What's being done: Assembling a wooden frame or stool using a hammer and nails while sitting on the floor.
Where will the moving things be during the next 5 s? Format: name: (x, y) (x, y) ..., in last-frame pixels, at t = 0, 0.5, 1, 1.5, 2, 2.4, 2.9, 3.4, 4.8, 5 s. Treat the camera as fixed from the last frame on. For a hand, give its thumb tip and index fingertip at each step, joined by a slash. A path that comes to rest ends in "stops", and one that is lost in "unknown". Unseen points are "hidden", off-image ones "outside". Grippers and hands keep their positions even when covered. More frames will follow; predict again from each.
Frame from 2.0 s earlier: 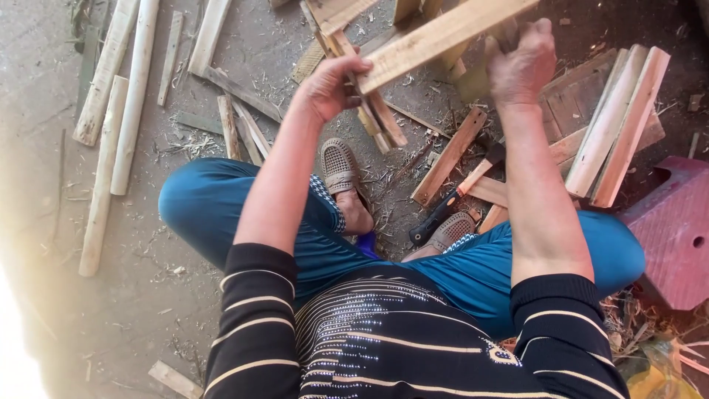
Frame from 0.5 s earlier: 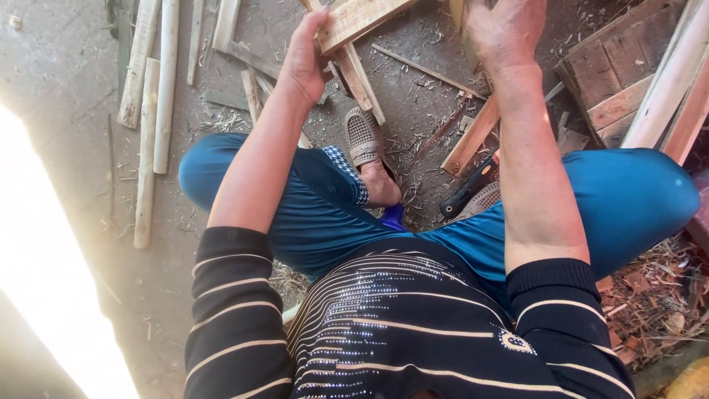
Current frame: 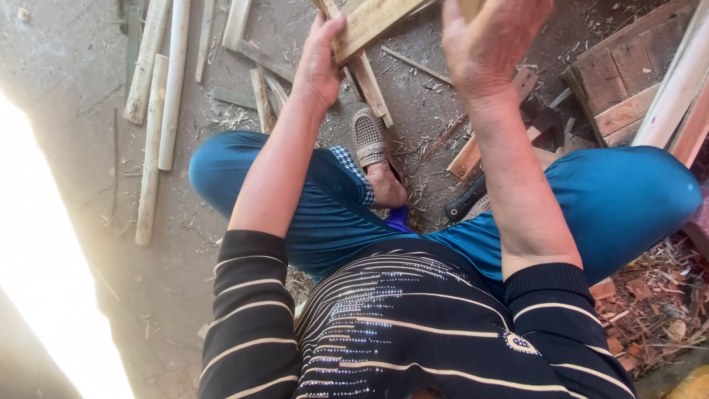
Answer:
wooden stool frame: (374, 24) (389, 30) (387, 29) (383, 30) (379, 30) (369, 29) (372, 23) (393, 25) (380, 41) (378, 42)
reddish-brown wooden slat: (479, 144) (479, 144) (479, 144) (479, 144) (479, 144) (479, 144) (479, 144) (479, 144) (508, 120) (509, 113)
left hand: (342, 22)/(332, 4) (360, 25)/(338, 2) (344, 43)/(336, 8) (361, 63)/(342, 23) (370, 74)/(359, 39) (387, 82)/(348, 41) (345, 35)/(368, 39) (353, 35)/(368, 38) (354, 33)/(357, 27) (356, 36)/(357, 30)

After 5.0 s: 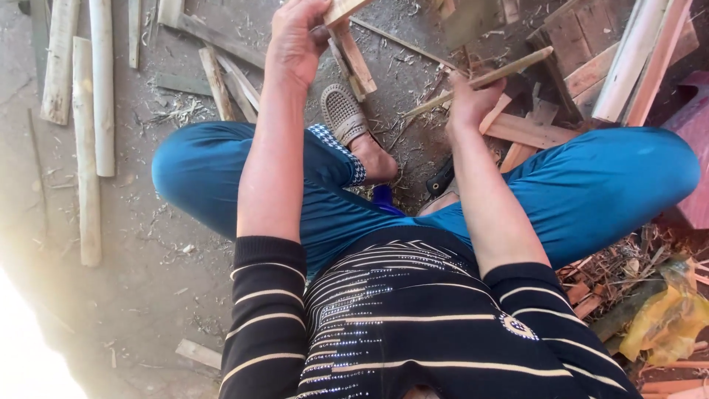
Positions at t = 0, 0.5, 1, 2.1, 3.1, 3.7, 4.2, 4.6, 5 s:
wooden stool frame: (348, 11) (342, 20) (341, 29) (339, 26) (337, 17) (347, 22) (343, 14) stops
reddish-brown wooden slat: (476, 83) (379, 111) (382, 103) (378, 99) (374, 97) (369, 89) stops
left hand: (323, 4)/outside (323, 3)/outside (319, 1)/(319, 2) outside outside stops
right hand: (455, 77)/(489, 70) (368, 112)/(371, 100) (360, 120)/(375, 105) (365, 117)/(391, 91) (362, 116)/(386, 93) (351, 100)/(376, 81) (345, 102)/(371, 76) (344, 102)/(370, 77) (349, 120)/(370, 67)

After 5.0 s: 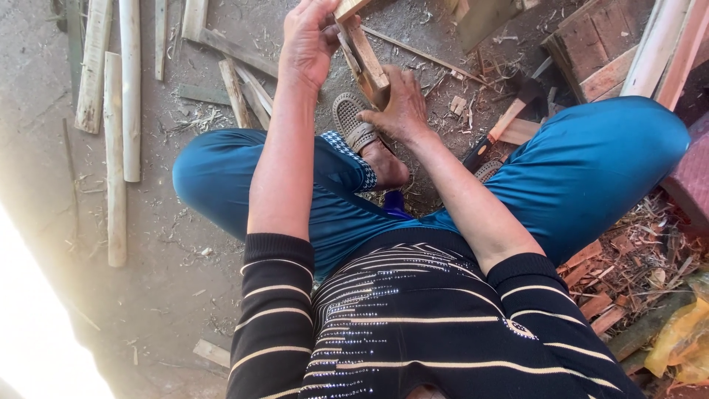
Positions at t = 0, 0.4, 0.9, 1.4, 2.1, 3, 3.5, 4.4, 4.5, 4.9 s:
wooden stool frame: (352, 16) (359, 1) outside outside outside outside outside outside outside outside
claw hammer with black grip: (495, 133) (495, 133) (493, 132) (512, 92) (386, 75) (349, 67) (350, 61) (373, 60) (370, 57) (369, 76)
left hand: (329, 1)/outside outside outside outside outside (335, 8)/outside (338, 3)/outside outside outside outside
right hand: (359, 122)/(380, 70) (509, 64)/(522, 56) (476, 136)/(506, 132) (509, 76)/(511, 80) (393, 80)/(392, 45) (371, 66)/(360, 21) (370, 63)/(360, 20) (400, 67)/(392, 14) (397, 67)/(392, 9) (396, 84)/(391, 39)

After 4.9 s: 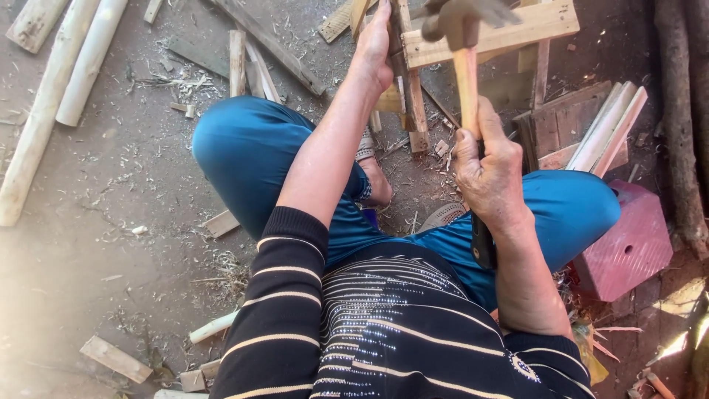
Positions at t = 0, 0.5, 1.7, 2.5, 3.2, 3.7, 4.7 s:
wooden stool frame: (476, 38) (477, 25) (466, 49) (457, 45) (459, 40) (477, 43) (498, 52)
claw hammer with black grip: (470, 116) (457, 108) (601, 124) (538, 123) (534, 123) (531, 125) (525, 124)
left hand: (384, 0)/(407, 10) outside/(413, 6) (383, 3)/(405, 8) (387, 3)/(399, 11) (532, 55)/(541, 19) (535, 53)/(544, 23) (546, 46)/(539, 18)
right hand: (463, 127)/(474, 88) (452, 129)/(460, 94) (580, 112)/(592, 106) (530, 108)/(529, 107) (525, 109)/(523, 108) (523, 110)/(523, 108) (516, 110)/(519, 108)

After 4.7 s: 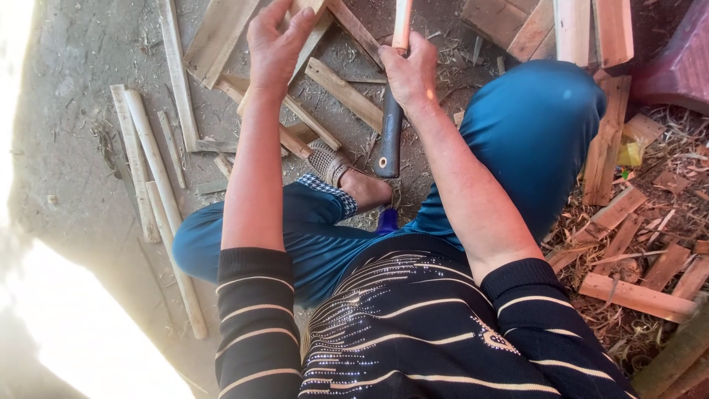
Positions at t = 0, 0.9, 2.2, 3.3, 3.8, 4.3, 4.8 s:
claw hammer with black grip: (399, 55) (399, 54) (440, 84) (433, 126) stops
reddish-brown wooden slat: (346, 95) (346, 95) (346, 95) (335, 85) (398, 105) (418, 97) (393, 90)
left hand: (312, 9)/outside (296, 15)/(279, 17) (361, 26)/(362, 21) (344, 15)/(357, 11) (352, 17)/(367, 23) (365, 27)/(365, 27) (365, 25)/(365, 28)
right hand: (383, 51)/(387, 45) (383, 52)/(387, 48) (429, 80)/(428, 79) (358, 127)/(369, 93) (420, 150)/(430, 124) (421, 140)/(434, 116) (404, 110)/(404, 96)

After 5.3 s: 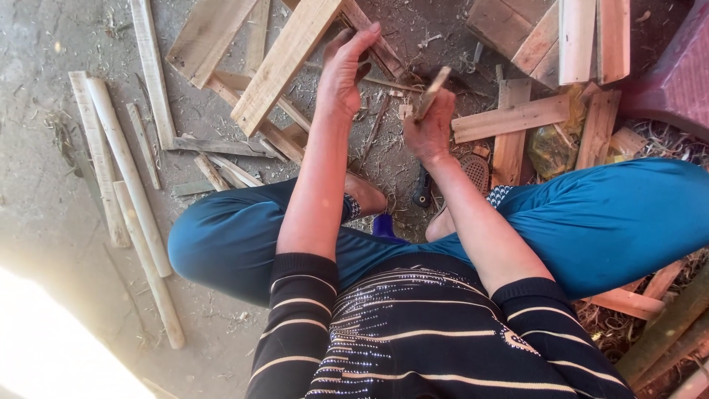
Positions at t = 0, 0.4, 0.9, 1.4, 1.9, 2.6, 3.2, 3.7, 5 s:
wooden stool frame: (288, 53) (289, 51) (291, 50) (284, 50) (281, 47) (272, 50) stops
claw hammer with black grip: (428, 150) (428, 150) (428, 150) (428, 150) (428, 150) (428, 150) (428, 150) (448, 128) (486, 107)
reddish-brown wooden slat: (431, 94) (409, 89) (415, 91) (407, 85) (407, 80) (408, 75) (425, 84) (428, 84) (409, 67)
left hand: (378, 31)/(359, 28) (376, 31)/(371, 30) (372, 31)/(370, 31) (362, 22)/(362, 19) (359, 20)/(362, 20) (414, 65)/(354, 11) (405, 60)/(366, 16) (398, 54)/(356, 14) (404, 65)/(352, 16)
right hand: (418, 121)/(421, 96) (388, 113)/(415, 91) (400, 123)/(426, 100) (395, 117)/(419, 91) (401, 115)/(419, 85) (398, 102)/(416, 79) (420, 141)/(448, 113) (436, 146)/(452, 130) (408, 94)/(396, 58)

